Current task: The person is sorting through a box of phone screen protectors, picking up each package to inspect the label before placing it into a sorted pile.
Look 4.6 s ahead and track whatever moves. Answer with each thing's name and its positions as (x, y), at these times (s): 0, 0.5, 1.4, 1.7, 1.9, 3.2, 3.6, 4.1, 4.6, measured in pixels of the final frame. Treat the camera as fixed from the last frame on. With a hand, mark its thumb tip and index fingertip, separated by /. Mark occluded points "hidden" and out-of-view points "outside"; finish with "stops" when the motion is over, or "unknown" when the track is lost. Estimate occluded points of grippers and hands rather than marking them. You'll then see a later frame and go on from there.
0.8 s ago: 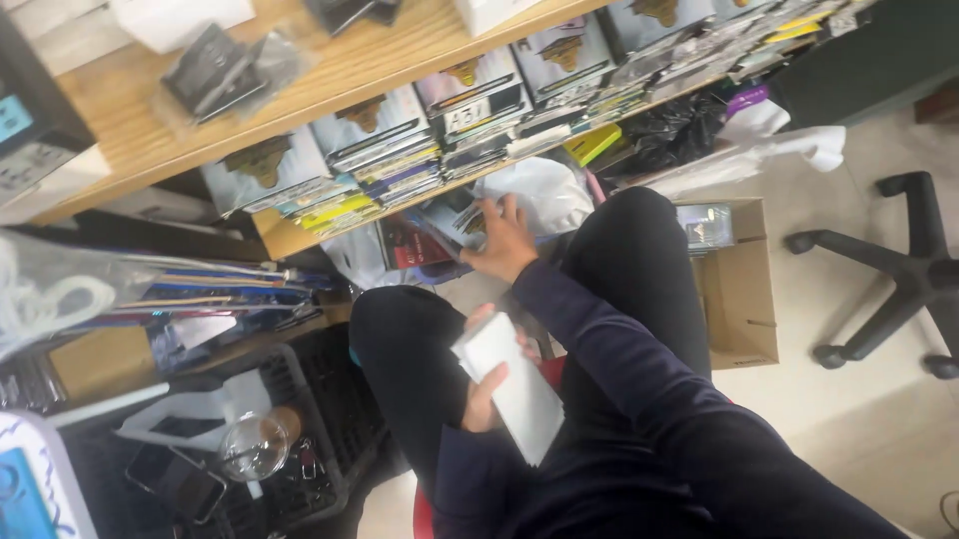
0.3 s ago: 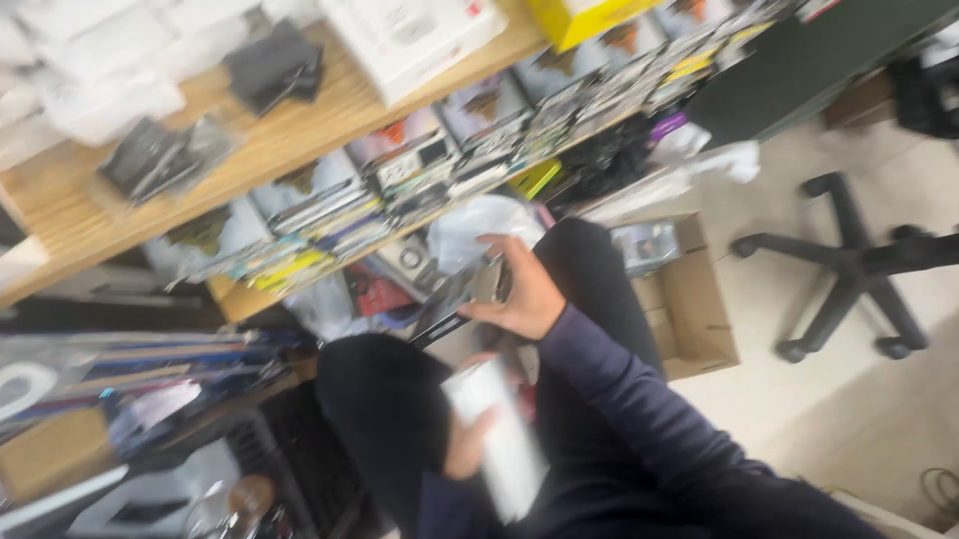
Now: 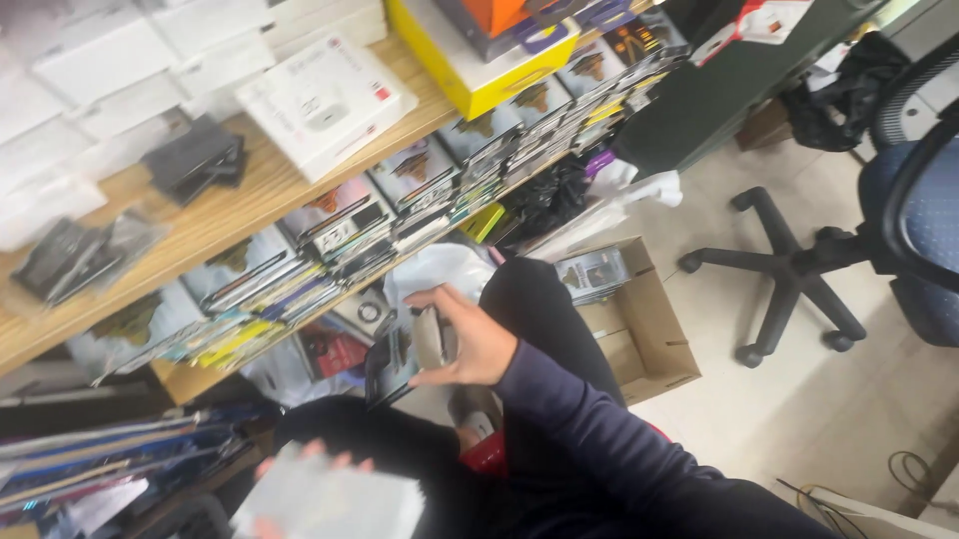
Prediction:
stack of white screen protector sleeves: (330, 506) (309, 485) (267, 520) (289, 485) (287, 483) (362, 421) hidden hidden hidden
printed screen protector box: (411, 349) (400, 394) (381, 433) (385, 443) (383, 452) (406, 454) (392, 445) (388, 422) (383, 432)
left hand: (257, 525)/(264, 467) (258, 452)/(296, 444) outside/(157, 506) (222, 473)/(206, 452) (269, 442)/(215, 435) (346, 433)/(345, 398) (390, 452)/(315, 411) (425, 458)/(342, 410) (412, 449)/(369, 406)
right hand: (412, 386)/(407, 305) (420, 428)/(383, 350) (391, 486)/(368, 384) (394, 505)/(356, 405) (396, 510)/(349, 411) (369, 433)/(350, 371) (369, 421)/(344, 356) (394, 373)/(357, 370) (387, 406)/(361, 375)

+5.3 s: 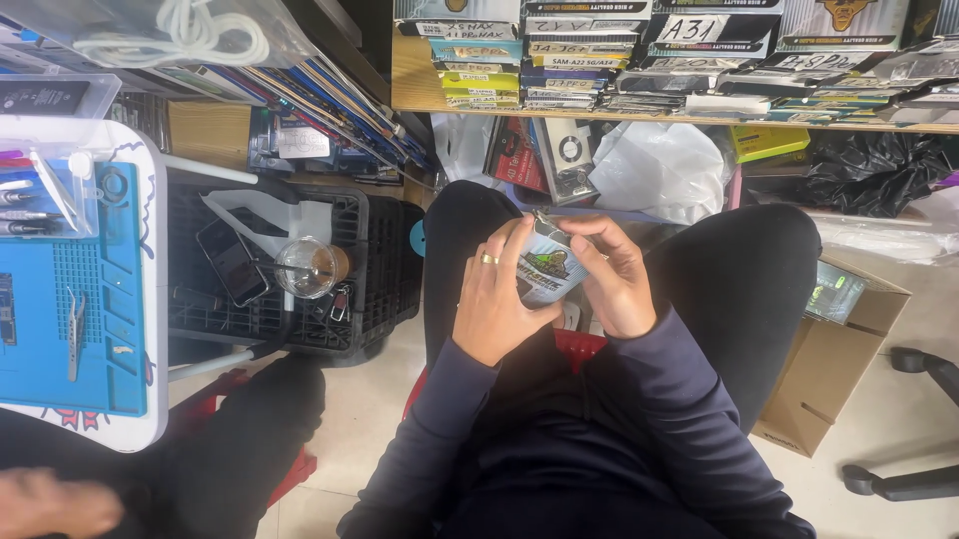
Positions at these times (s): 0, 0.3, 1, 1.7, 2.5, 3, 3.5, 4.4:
printed screen protector box: (545, 269) (545, 269) (521, 287) (517, 283) (509, 294) (505, 297) (499, 297) (577, 262)
left hand: (555, 293)/(533, 218) (561, 292)/(536, 219) (502, 251)/(517, 227) (491, 237)/(505, 234) (481, 246)/(499, 248) (476, 253)/(495, 257) (498, 256)/(493, 260) (554, 248)/(532, 243)
right hand: (576, 237)/(562, 228) (572, 235)/(560, 226) (564, 242)/(539, 244) (543, 251)/(546, 226) (545, 253)/(527, 249) (539, 258)/(522, 258) (519, 261)/(511, 262) (604, 299)/(610, 246)

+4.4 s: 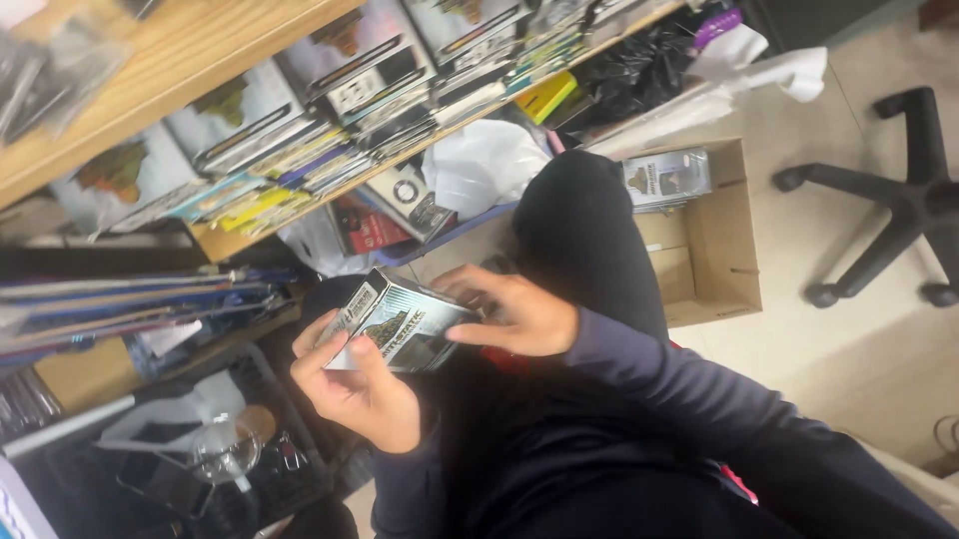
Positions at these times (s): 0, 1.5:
printed screen protector box: (402, 326) (629, 244)
left hand: (357, 339)/(344, 341) (665, 263)/(670, 245)
right hand: (452, 337)/(434, 287) (652, 234)/(659, 236)

